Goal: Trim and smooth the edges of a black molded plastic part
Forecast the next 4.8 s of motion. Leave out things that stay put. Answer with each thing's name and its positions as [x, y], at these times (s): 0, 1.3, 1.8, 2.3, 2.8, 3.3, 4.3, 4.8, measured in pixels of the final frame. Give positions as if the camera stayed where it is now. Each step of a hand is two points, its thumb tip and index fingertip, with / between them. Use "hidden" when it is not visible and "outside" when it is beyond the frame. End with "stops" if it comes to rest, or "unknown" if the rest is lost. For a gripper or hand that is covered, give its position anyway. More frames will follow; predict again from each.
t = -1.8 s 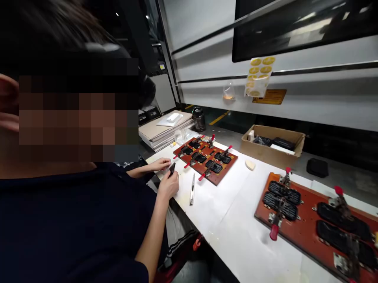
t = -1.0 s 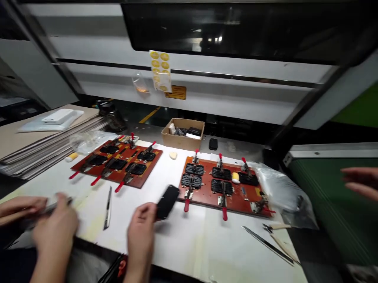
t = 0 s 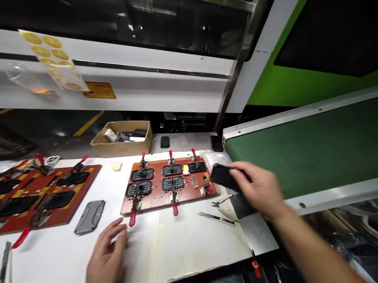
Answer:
black molded plastic part: [227, 177] [200, 180] stops
black molded plastic part: [197, 167] [197, 167] [197, 167] [197, 167] [197, 167] [197, 167] [160, 237] [171, 265]
red-handled toggle clamp: [206, 186] [206, 186] [202, 190] [202, 183] [205, 198] stops
right hand: [243, 166]/[239, 161] [210, 179]/[205, 172] [208, 196]/[208, 200] [183, 204]/[188, 212] [186, 149]/[188, 146] [188, 142]/[191, 146] [171, 256]/[168, 258] [225, 218]/[221, 207]

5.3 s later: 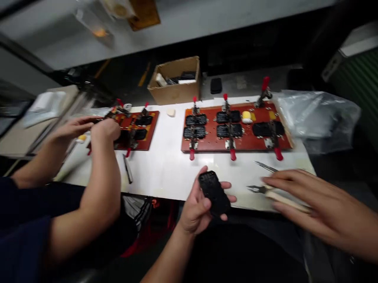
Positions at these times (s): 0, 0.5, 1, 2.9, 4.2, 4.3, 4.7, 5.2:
black molded plastic part: [214, 194] [202, 203] [203, 202] [211, 165] [230, 202] [230, 201] [221, 191] [231, 188]
cream-handled flush cutters: [272, 178] [218, 204] [229, 201] [300, 162] stops
slim metal utility knife: [269, 168] [269, 168] [269, 168] [270, 197] [251, 177] [256, 179] [260, 188] [257, 188]
left hand: [213, 201]/[207, 169] [197, 210]/[194, 174] [194, 205]/[196, 176] [223, 177]/[213, 154] [240, 213]/[238, 186] [240, 213]/[239, 186] [234, 198]/[221, 170] [234, 201]/[230, 172]

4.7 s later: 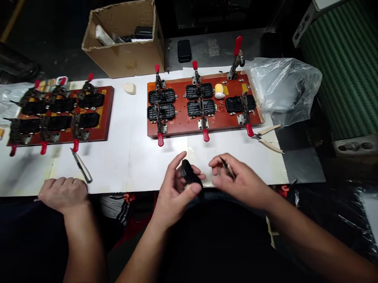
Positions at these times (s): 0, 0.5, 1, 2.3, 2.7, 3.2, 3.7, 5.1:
black molded plastic part: [191, 177] [202, 171] [193, 175] [207, 187] [188, 166] [196, 168] [205, 167] [206, 167]
slim metal utility knife: [227, 168] [225, 169] [204, 186] [234, 165] [249, 146] [255, 149] stops
yellow and white smoothing pad: [219, 91] [219, 91] [219, 91] [219, 91] [219, 91] [220, 86] [212, 163] [213, 164]
left hand: [200, 186]/[186, 157] [203, 186]/[196, 157] [202, 188]/[196, 161] [208, 195]/[213, 172] [195, 164]/[184, 149] [203, 182]/[196, 154] [213, 181]/[203, 153] [211, 179]/[204, 154]
right hand: [207, 180]/[208, 169] [207, 171]/[217, 178] [218, 189]/[202, 178] [221, 164]/[229, 175] [243, 147]/[238, 139] [216, 98]/[213, 89] [211, 162]/[208, 158] [210, 163]/[211, 161]

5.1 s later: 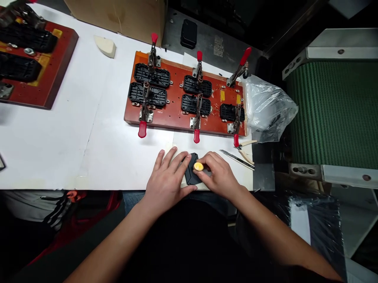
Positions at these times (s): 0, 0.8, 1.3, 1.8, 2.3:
yellow and white smoothing pad: [198, 167] [198, 168] [208, 181] [203, 172] [233, 141]
right hand: [198, 166]/[199, 165] [206, 174]/[196, 173] [210, 180]/[200, 177] [205, 172]/[199, 170] [230, 146]/[230, 133]

